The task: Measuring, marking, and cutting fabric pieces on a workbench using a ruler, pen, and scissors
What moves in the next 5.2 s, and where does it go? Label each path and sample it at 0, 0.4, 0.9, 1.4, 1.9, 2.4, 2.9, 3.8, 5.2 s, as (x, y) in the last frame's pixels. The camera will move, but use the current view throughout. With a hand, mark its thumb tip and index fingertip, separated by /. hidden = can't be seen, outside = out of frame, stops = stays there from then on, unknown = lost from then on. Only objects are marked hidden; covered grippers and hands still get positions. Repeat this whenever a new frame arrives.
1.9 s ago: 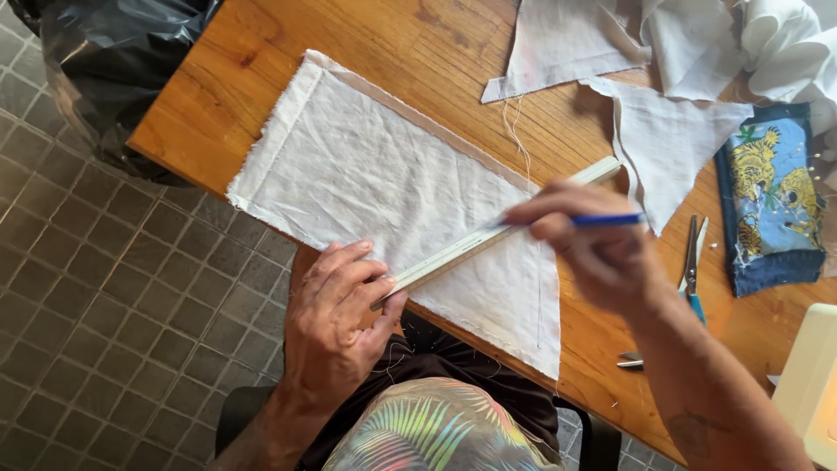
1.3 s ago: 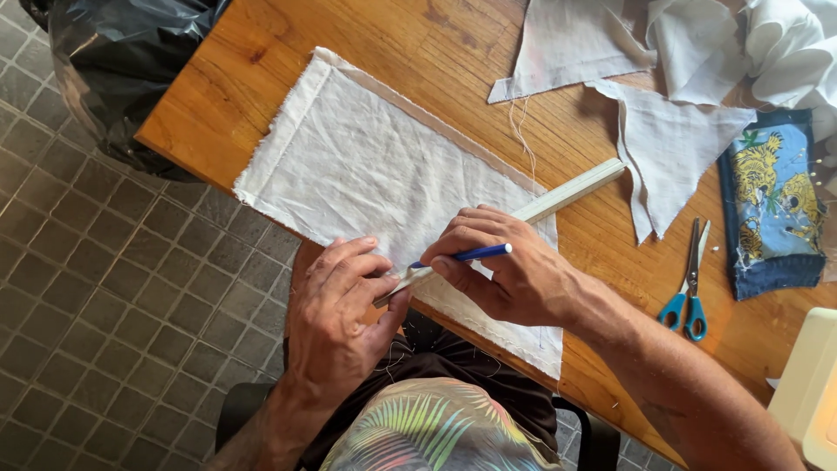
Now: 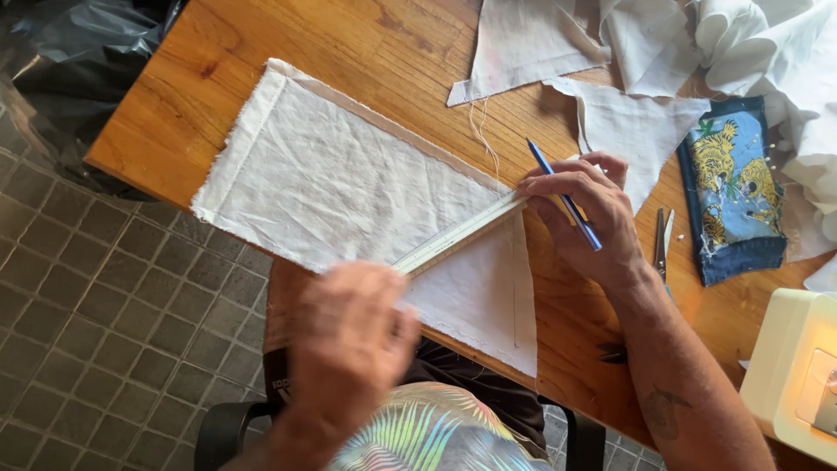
long white ruler: (484, 220) (454, 235) (452, 235) (452, 235) (494, 210) (456, 236) (462, 234) (446, 237) (447, 254)
blue pen: (564, 194) (556, 189) (557, 188) (580, 177) (408, 250) (508, 183) (490, 121) (480, 147) (480, 147)
small white remote control: hidden hidden hidden hidden hidden hidden hidden outside (362, 171)
left hand: (417, 305)/(407, 278) (543, 339)/(477, 245) (536, 324)/(474, 255) (521, 319)/(474, 242) (522, 323)/(487, 265) (524, 319)/(477, 247) (524, 323)/(479, 246) (490, 265)/(487, 251) (513, 327)/(494, 252)
right hand: (528, 195)/(526, 194) (525, 192)/(526, 196) (527, 187)/(529, 194) (550, 175)/(524, 157) (386, 263)/(385, 264) (484, 197)/(484, 196) (497, 151)/(523, 141) outside (324, 130)/(307, 144)

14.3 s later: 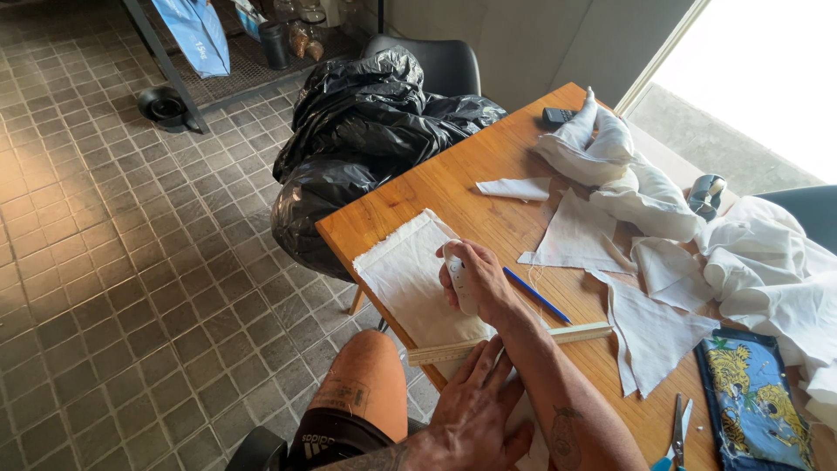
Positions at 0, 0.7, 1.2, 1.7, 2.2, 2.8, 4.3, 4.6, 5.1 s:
right hand: (449, 246)/(440, 260) (457, 251)/(438, 255) (452, 252)/(439, 257) (456, 253)/(439, 257) (446, 257)/(439, 261) stops

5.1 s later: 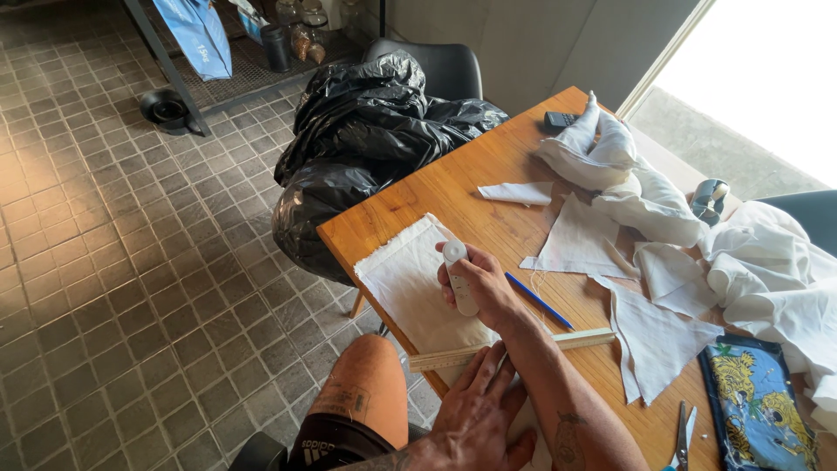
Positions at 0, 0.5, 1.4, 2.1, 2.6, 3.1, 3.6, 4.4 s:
small white remote control: (460, 279) (461, 278) (461, 277) (460, 279) (460, 278) (459, 278) (490, 305) (514, 327)
left hand: (535, 440)/(535, 370) (534, 438)/(535, 369) (534, 439)/(535, 371) (535, 438)/(533, 371) (534, 439)/(533, 370) (533, 438)/(535, 369) (523, 427)/(529, 374) (457, 303)/(448, 274)
right hand: (450, 267)/(435, 252) (450, 260)/(437, 254) (451, 266)/(436, 252) (451, 269)/(435, 254) (452, 269)/(435, 254) (451, 268)/(435, 253) (481, 297)/(475, 260) (506, 317)/(500, 281)

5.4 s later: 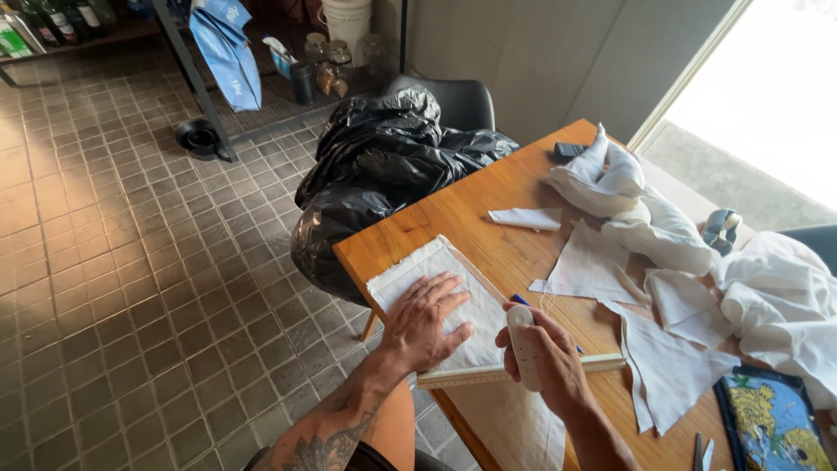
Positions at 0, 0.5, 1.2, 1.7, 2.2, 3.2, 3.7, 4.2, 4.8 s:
small white remote control: (526, 347) (523, 346) (525, 347) (524, 349) (524, 348) (525, 350) (525, 351) (526, 349) (544, 241)
right hand: (520, 325)/(500, 311) (518, 327)/(501, 308) (524, 318)/(500, 312) (523, 318)/(498, 314) (523, 319)/(498, 315) (519, 319)/(499, 322) (519, 320)/(500, 322) (522, 318)/(503, 319) (524, 249)/(541, 226)

